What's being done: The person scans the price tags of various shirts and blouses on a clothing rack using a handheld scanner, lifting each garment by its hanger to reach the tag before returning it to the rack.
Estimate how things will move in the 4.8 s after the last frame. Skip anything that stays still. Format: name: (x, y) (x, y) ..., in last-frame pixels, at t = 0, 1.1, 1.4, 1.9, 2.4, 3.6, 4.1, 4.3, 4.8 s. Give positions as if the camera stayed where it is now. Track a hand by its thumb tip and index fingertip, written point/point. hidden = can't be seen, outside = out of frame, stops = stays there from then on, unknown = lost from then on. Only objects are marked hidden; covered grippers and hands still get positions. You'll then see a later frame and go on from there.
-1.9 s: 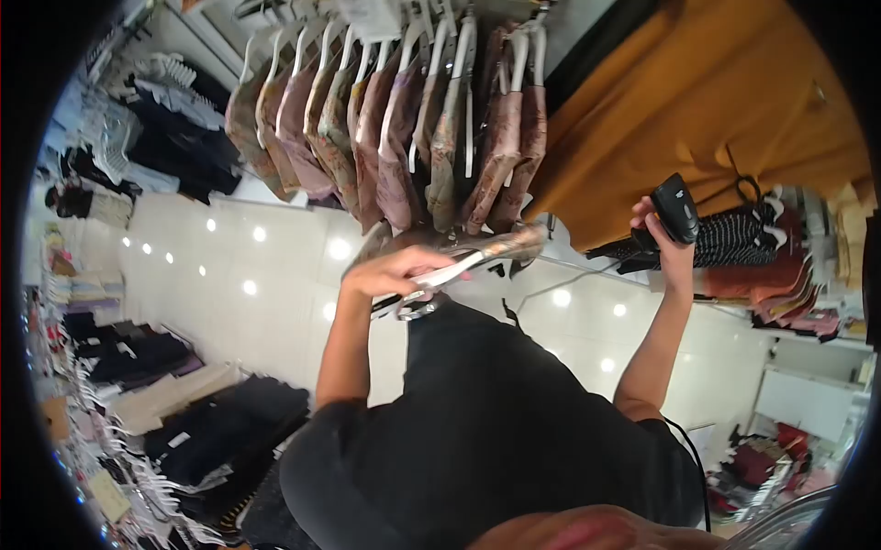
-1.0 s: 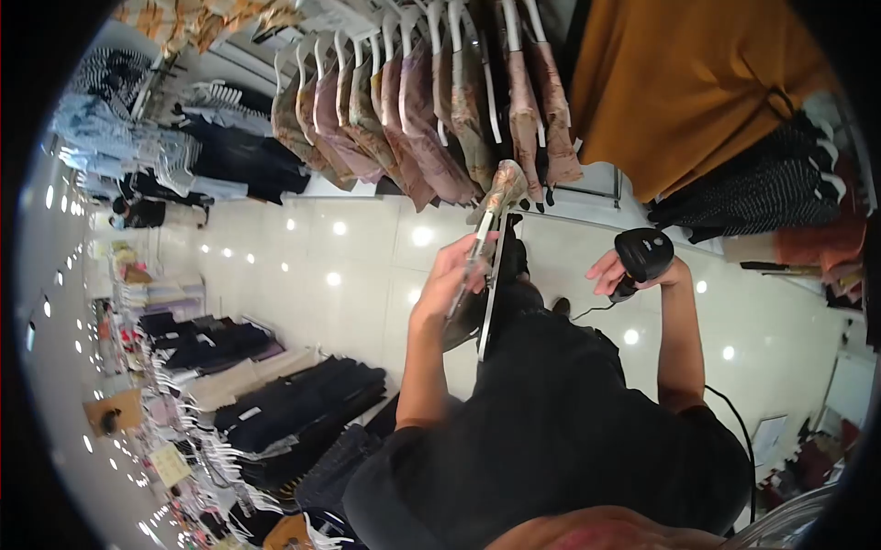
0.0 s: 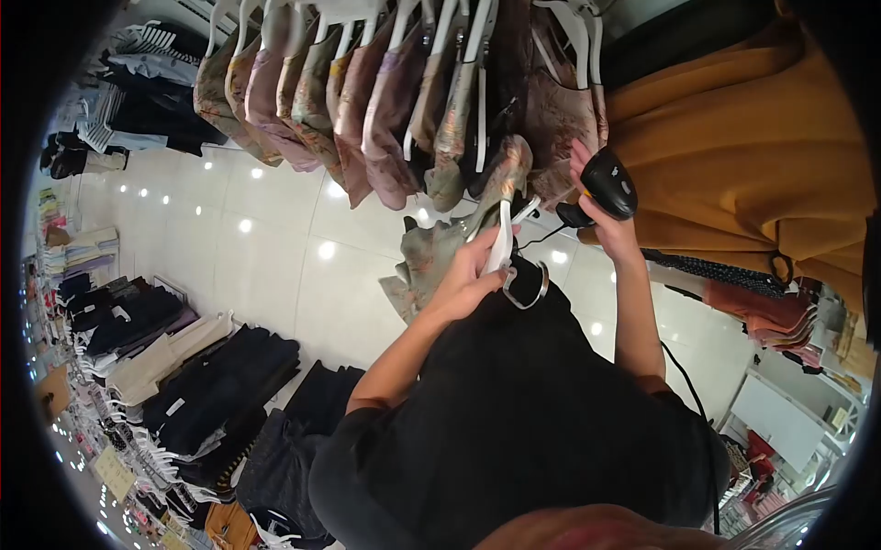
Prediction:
black handheld barcode scanner: (606, 187) (605, 171) (610, 170) (616, 199) (727, 364) (703, 398) (740, 379) (743, 375) (750, 369)
green floral blouse on white hanger: (461, 241) (588, 207) (530, 163) (514, 124) (556, 142) hidden hidden hidden hidden
left hand: (504, 276)/(518, 229) (577, 90)/(569, 90) (556, 30)/(550, 50) (547, 41)/(531, 27) (579, 242)/(586, 247) (751, 310)/(753, 299) (766, 288)/(764, 285) (767, 295)/(765, 286) (734, 333)/(732, 328)
right hand: (578, 199)/(581, 153) (586, 183)/(589, 158) (586, 177)/(596, 139) (593, 216)/(598, 181) (709, 378)/(711, 372) (697, 400)/(696, 397) (736, 379)/(734, 381) (739, 375)/(738, 377) (746, 372)/(744, 368)

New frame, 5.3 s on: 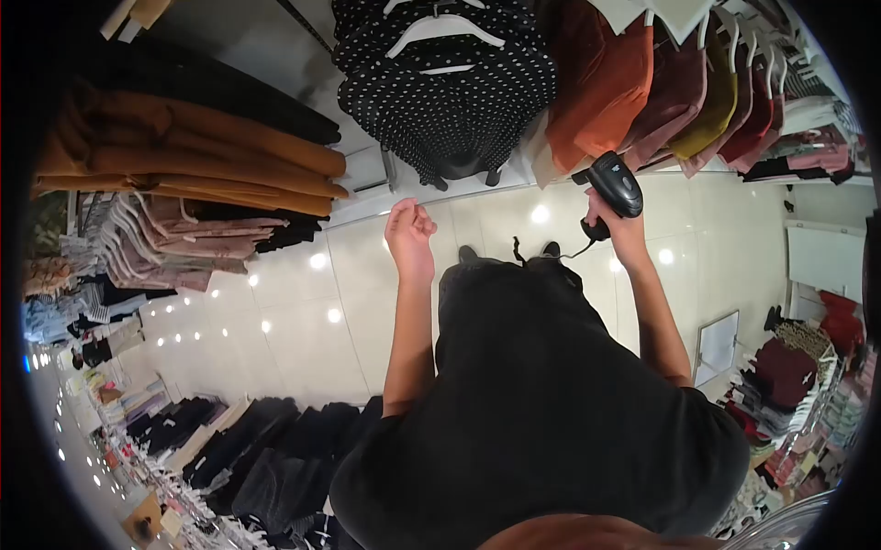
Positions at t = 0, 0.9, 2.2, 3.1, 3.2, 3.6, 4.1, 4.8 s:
black handheld barcode scanner: (614, 187) (554, 141) (648, 223) (754, 297) (757, 288) (784, 252) (788, 219) (785, 198)
left hand: (410, 206)/(414, 202) (428, 131)/(439, 132) (530, 243)/(532, 242) (709, 221)/(705, 218) (713, 200)/(709, 194) (752, 137)/(752, 126) (743, 131)/(731, 117) (706, 100)/(692, 75)
right hand: (592, 199)/(591, 192) (534, 159)/(535, 150) (629, 234)/(628, 230) (747, 297)/(744, 294) (751, 288)/(748, 285) (776, 250)/(775, 247) (783, 222)/(781, 219) (780, 204)/(778, 201)

